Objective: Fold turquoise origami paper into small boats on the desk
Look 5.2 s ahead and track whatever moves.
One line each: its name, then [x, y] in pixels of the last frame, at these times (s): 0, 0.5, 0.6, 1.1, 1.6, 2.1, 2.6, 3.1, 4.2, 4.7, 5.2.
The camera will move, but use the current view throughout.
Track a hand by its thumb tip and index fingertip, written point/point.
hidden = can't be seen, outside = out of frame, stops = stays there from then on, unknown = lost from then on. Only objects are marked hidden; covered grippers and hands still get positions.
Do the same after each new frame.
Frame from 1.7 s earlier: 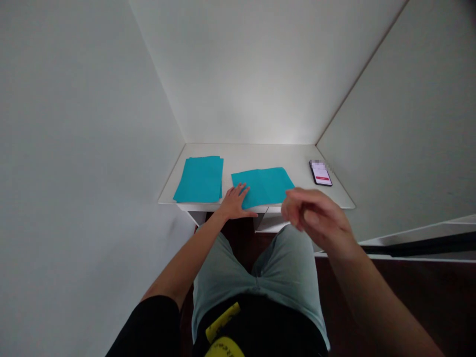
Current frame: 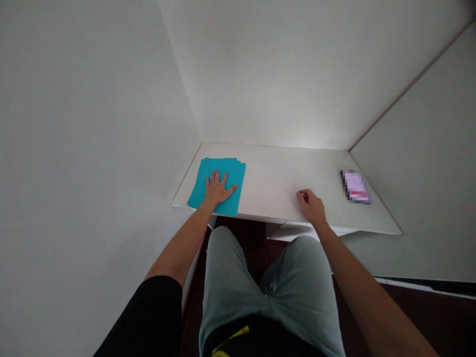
turquoise origami paper sheet: [219, 185] [219, 187] [218, 187] [219, 184] [220, 181] [241, 186] [270, 208] [278, 212] [285, 199] [288, 198] [285, 207]
left hand: [235, 185]/[225, 173] [235, 171]/[224, 162] [236, 172]/[223, 163] [236, 209]/[233, 184] [224, 202]/[225, 201] [225, 175]/[223, 169] [242, 211]/[236, 203] [244, 211]/[241, 201] [275, 201]/[265, 182] [267, 196]/[261, 182] [257, 192]/[262, 191]
right hand: [298, 193]/[298, 195] [297, 193]/[297, 196] [297, 193]/[297, 196] [295, 193]/[296, 197] [294, 191]/[293, 196] [297, 191]/[295, 194] [317, 198]/[321, 191] [295, 235]/[289, 213] [298, 195]/[297, 191] [308, 197]/[303, 194] [308, 198]/[303, 196]

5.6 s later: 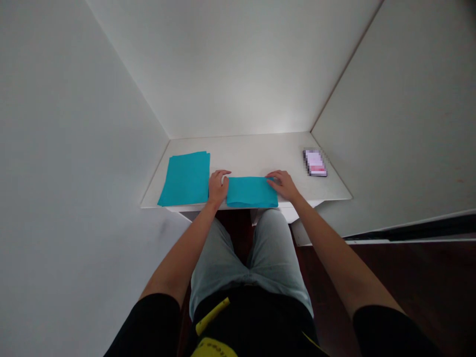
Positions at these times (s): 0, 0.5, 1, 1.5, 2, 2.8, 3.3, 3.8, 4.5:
turquoise origami paper sheet: [252, 191] [255, 187] [254, 186] [253, 186] [253, 189] [244, 182] [251, 185] [246, 184] [245, 182]
left hand: [226, 178]/[232, 175] [260, 193]/[256, 178] [259, 195]/[251, 174] [247, 188]/[235, 172] [259, 203]/[260, 191] [243, 186]/[237, 173] [258, 193]/[255, 181] stops
right hand: [268, 181]/[265, 179] [267, 179]/[262, 178] [243, 182]/[243, 173] [264, 185]/[265, 171] [280, 174]/[278, 164] [265, 184]/[269, 177] [275, 176]/[273, 171] [261, 196]/[255, 189] [260, 197]/[257, 185]

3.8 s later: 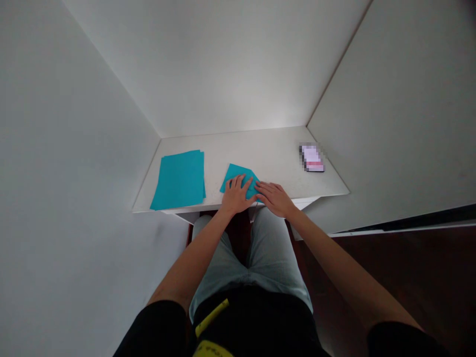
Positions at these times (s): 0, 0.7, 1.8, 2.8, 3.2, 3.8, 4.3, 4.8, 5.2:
turquoise origami paper sheet: [242, 182] [242, 181] [247, 185] [245, 188] [245, 188] [250, 192] stops
left hand: [257, 194]/[251, 178] [257, 194]/[252, 181] [240, 181]/[231, 168] [254, 197]/[250, 184] [245, 201]/[241, 185] [242, 206]/[240, 193] [240, 194]/[244, 186] [246, 206]/[245, 189] [234, 206]/[240, 194]
right hand: [258, 195]/[252, 188] [257, 196]/[253, 184] [258, 185]/[250, 180] [247, 182]/[243, 176] [247, 183]/[243, 175] [257, 206]/[253, 191] [260, 188]/[253, 183] [255, 209]/[255, 189] [266, 204]/[263, 192]

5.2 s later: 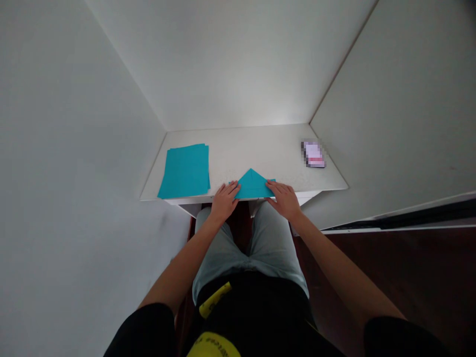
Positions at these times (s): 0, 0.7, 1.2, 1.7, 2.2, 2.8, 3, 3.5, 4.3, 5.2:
turquoise origami paper sheet: [251, 184] [252, 181] [253, 179] [244, 184] [244, 181] [250, 182] [252, 184] [253, 189] [253, 187] [251, 175]
left hand: [237, 198]/[242, 186] [233, 179]/[228, 171] [236, 186]/[232, 178] [238, 186]/[237, 177] [237, 183]/[236, 173] [233, 181]/[232, 176] [235, 186]/[233, 173] [237, 187]/[240, 182] [238, 197]/[242, 185] [234, 181]/[231, 175]
right hand: [268, 197]/[265, 185] [269, 173]/[271, 165] [239, 196]/[237, 184] [251, 205]/[248, 186] [262, 191]/[261, 190] [267, 179]/[266, 170] [269, 179]/[267, 173] [270, 180]/[266, 177] [238, 197]/[239, 182] [268, 180]/[268, 179]

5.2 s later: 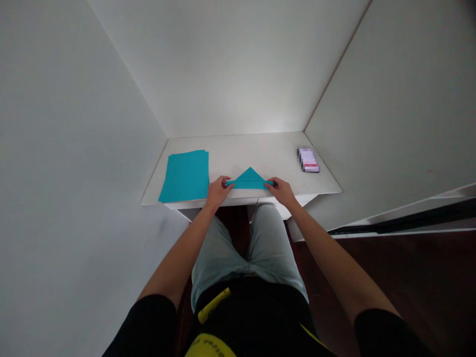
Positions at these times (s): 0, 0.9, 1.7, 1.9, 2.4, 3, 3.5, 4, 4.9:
left hand: [233, 186]/[231, 180] [239, 194]/[240, 194] [243, 193]/[248, 185] [243, 193]/[248, 185] [244, 197]/[244, 191] [239, 193]/[240, 193] [243, 189]/[244, 191] [237, 186]/[236, 178] [239, 189]/[238, 184]
right hand: [266, 184]/[266, 184] [268, 179]/[265, 180] [264, 187]/[263, 180] [262, 186]/[263, 177] [265, 193]/[268, 183] [264, 188]/[268, 183] [255, 180]/[256, 176] [256, 182]/[250, 174] [252, 190]/[248, 185]

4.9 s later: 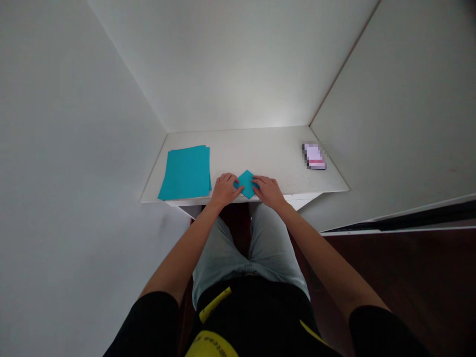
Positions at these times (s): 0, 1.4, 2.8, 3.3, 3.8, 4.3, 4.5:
left hand: [241, 186]/[240, 181] [247, 189]/[248, 176] [241, 185]/[249, 179] [238, 192]/[246, 183] [247, 197]/[253, 187] stops
right hand: [254, 187]/[250, 182] [257, 191]/[255, 177] [246, 195]/[247, 181] [255, 203]/[258, 178] [256, 204]/[257, 179] [215, 239]/[216, 219] [216, 236]/[221, 214]

